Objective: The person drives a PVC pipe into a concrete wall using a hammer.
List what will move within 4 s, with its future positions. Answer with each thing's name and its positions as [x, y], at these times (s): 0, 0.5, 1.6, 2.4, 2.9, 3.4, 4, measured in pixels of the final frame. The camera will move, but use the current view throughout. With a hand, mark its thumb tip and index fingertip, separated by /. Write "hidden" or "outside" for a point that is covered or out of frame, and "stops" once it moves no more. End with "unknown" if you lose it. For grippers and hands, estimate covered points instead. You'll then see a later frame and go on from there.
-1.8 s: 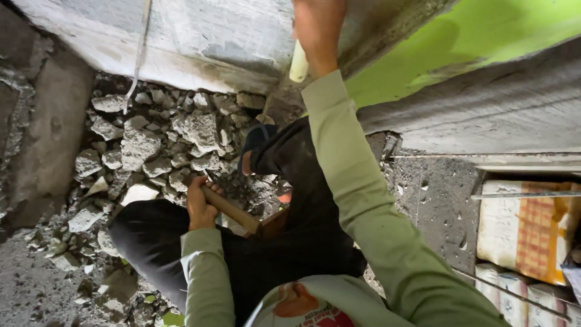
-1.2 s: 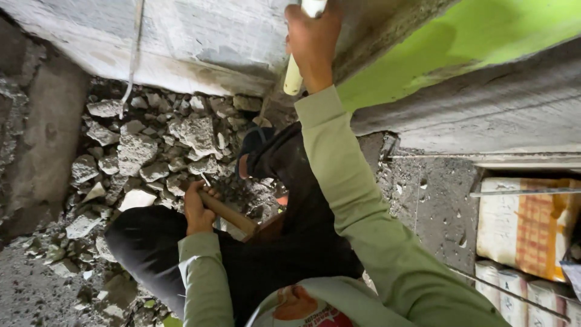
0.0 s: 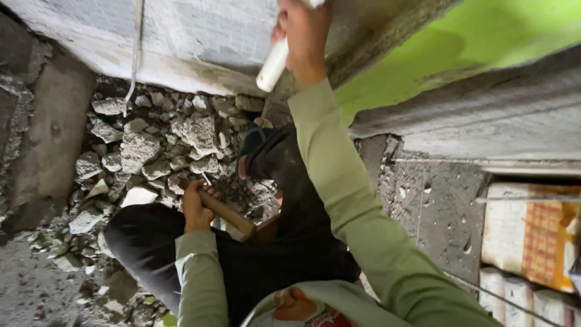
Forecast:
white PVC pipe with nail: [287, 42] [280, 44] [271, 30] [254, 47] [318, 30] [322, 42] [322, 32]
wooden-handled claw hammer: [219, 209] [218, 210] [219, 209] [224, 203] [228, 202] stops
right hand: [278, 2]/[290, 16] outside/[281, 11] outside/[300, 10] outside/[271, 10] outside outside [298, 5]/outside

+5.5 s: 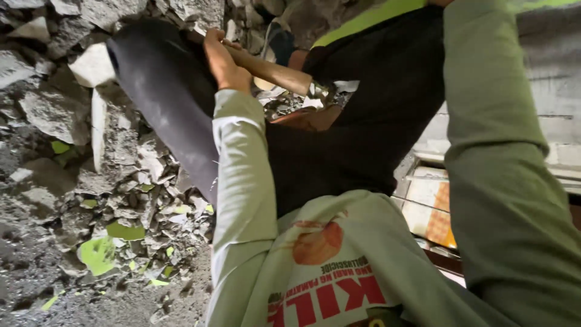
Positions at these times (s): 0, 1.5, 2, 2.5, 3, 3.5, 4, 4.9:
wooden-handled claw hammer: [254, 65] [245, 93] [231, 108] [225, 106] [213, 100] [211, 113] stops
left hand: [216, 42]/[225, 48] [207, 59]/[216, 65] [200, 73]/[205, 81] [201, 69]/[201, 77] [194, 69]/[194, 78] [196, 75]/[195, 81] [189, 74]/[193, 83] [198, 80]/[197, 87]

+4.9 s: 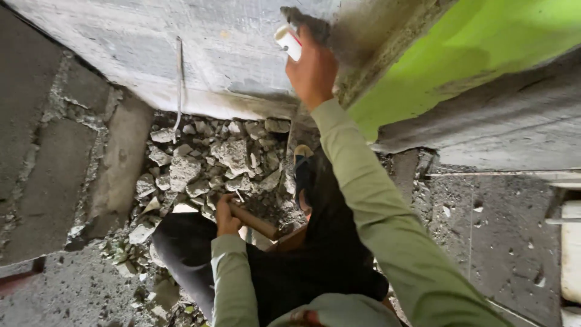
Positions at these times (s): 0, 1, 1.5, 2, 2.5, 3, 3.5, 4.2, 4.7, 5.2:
white PVC pipe with nail: [300, 53] [311, 51] [307, 51] [306, 54] [297, 55] [293, 56] [294, 57] [302, 59] [300, 64] [292, 61]
wooden-handled claw hammer: [243, 216] [238, 224] [236, 225] [239, 220] [244, 219] [247, 222] [247, 221] [237, 227] stops
left hand: [232, 193]/[232, 199] [219, 195]/[218, 200] [218, 197]/[218, 201] [220, 194]/[221, 202] [226, 194]/[227, 198] [227, 196]/[229, 199] [226, 197]/[230, 199] [221, 201]/[222, 206] stops
right hand: [289, 52]/[297, 29] [295, 39]/[305, 30] [286, 37]/[297, 27] [282, 37]/[297, 29] [276, 37]/[288, 28] [272, 39]/[282, 28] [281, 41]/[292, 36] [282, 45]/[291, 53] [279, 43]/[289, 51] [276, 43]/[285, 39]

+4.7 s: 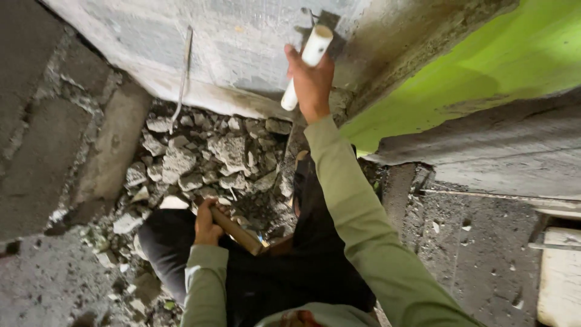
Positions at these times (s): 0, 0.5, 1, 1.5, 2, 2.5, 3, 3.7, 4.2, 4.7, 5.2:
white PVC pipe with nail: [306, 67] [298, 63] [307, 59] [304, 58] [308, 62] [308, 73] [309, 73] [305, 73] [296, 68] [298, 70] [292, 66]
right hand: [287, 45]/[295, 54] [283, 44]/[293, 41] [291, 49]/[300, 47] [291, 50]/[301, 37] [290, 56]/[298, 43] [290, 48]/[296, 55] [299, 45]/[305, 52] [296, 47]/[298, 51] [284, 41]/[290, 50] [289, 44]/[293, 46] [289, 36]/[293, 47]

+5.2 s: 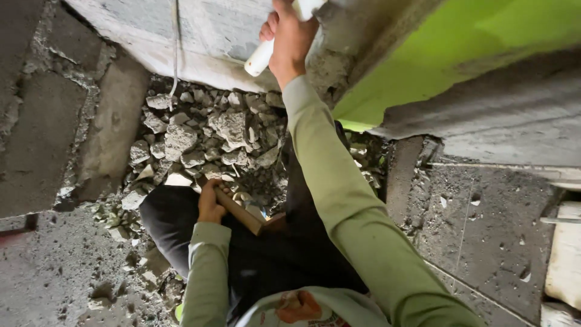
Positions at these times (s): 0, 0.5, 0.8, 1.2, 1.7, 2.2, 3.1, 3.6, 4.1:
white PVC pipe with nail: [283, 33] [279, 32] [285, 31] [282, 36] [273, 34] [274, 31] [270, 27] [265, 27] [263, 26]
wooden-handled claw hammer: [231, 206] [232, 208] [229, 210] [229, 207] [230, 209] [225, 204] [220, 199] [277, 121] [272, 99]
left hand: [219, 178]/[219, 182] [220, 180]/[219, 184] [217, 181]/[217, 185] [216, 181]/[216, 185] [218, 182]/[218, 188] [223, 186]/[224, 190] [224, 182]/[219, 154] [283, 123]/[278, 113] [282, 102]/[274, 97]
right hand: outside/[284, 9] outside/[275, 8] outside/[283, 9] [276, 4]/[278, 9] outside/[276, 13] outside/[267, 5] outside/[262, 6] outside/[257, 3] outside/[259, 2]

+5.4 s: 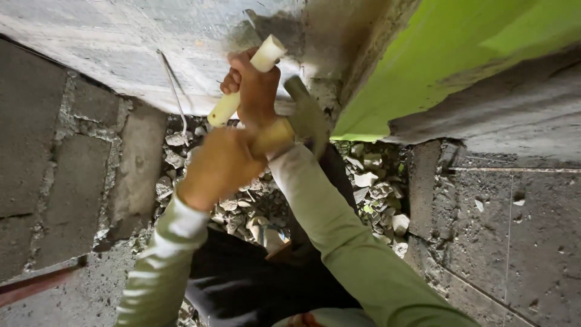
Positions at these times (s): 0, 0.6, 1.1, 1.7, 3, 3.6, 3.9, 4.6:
wooden-handled claw hammer: [254, 145] [256, 133] [254, 149] [256, 150] [261, 158] [258, 156] [262, 156] [248, 123]
left hand: [261, 151]/[257, 147] [259, 144]/[253, 137] [262, 156]/[256, 146] [263, 160]/[259, 145] [261, 165]/[257, 158] [262, 160]/[256, 154] [276, 159]/[267, 152] [262, 138]/[256, 130]
right hand: [232, 54]/[243, 64] [233, 52]/[248, 66] [236, 55]/[251, 62] [243, 62]/[250, 47] [232, 61]/[245, 71] [231, 60]/[243, 70] stops

